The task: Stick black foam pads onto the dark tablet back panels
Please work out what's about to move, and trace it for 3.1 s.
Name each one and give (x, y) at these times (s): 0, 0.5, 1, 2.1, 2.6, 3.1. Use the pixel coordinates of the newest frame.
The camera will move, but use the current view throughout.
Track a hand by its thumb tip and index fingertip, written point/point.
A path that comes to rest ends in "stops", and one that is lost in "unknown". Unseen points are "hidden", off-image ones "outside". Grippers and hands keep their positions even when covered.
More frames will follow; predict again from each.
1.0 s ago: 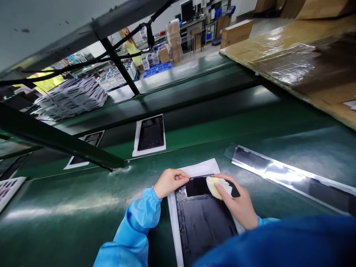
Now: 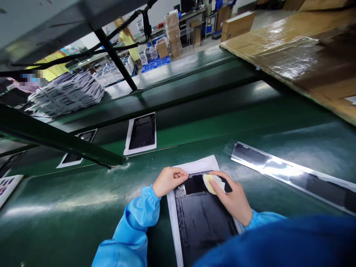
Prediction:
left hand: (185, 178)/(188, 178) (185, 178)/(188, 178) (186, 179)/(188, 178) (187, 181)/(188, 175) (183, 193)/(192, 185) (179, 197)/(187, 191)

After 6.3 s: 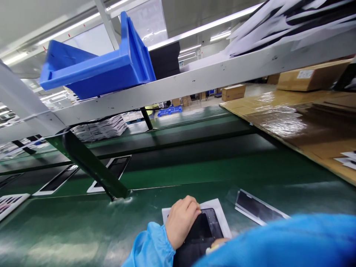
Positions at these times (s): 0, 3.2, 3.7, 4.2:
dark tablet back panel on white sheet: (197, 239) (190, 179) stops
black foam pad: (199, 226) (193, 164) stops
glossy liner strip with black pads: (264, 211) hidden hidden (330, 259)

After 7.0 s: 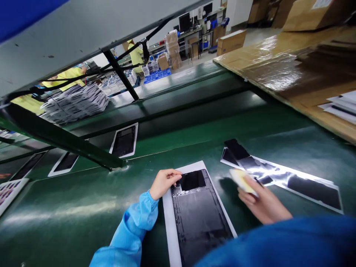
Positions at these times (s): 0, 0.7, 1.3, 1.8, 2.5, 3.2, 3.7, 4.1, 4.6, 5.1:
yellow and white wiping pad: (243, 181) (207, 178) stops
right hand: (234, 174)/(228, 175) (204, 176)/(202, 171) stops

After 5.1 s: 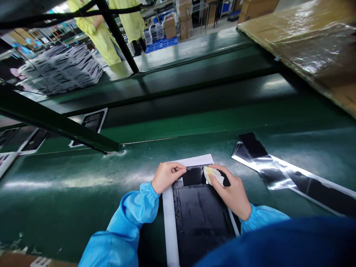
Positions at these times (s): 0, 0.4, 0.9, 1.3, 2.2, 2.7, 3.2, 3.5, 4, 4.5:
left hand: (184, 170)/(186, 171) (184, 172)/(186, 168) (185, 173)/(186, 170) (185, 173)/(187, 170) (179, 171)/(183, 168) (180, 172)/(186, 170) (179, 171)/(184, 170) (173, 167)/(178, 167) (175, 167)/(178, 167) (176, 166)/(178, 167)

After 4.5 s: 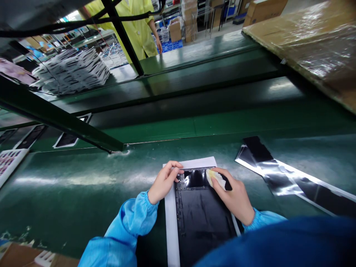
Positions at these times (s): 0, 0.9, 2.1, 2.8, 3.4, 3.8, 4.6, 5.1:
left hand: (179, 168)/(181, 168) (183, 169)/(187, 170) (184, 173)/(188, 171) (185, 172)/(185, 176) (186, 177)/(186, 171) (186, 177)/(188, 172) (188, 178)/(190, 170) (185, 186)/(189, 177)

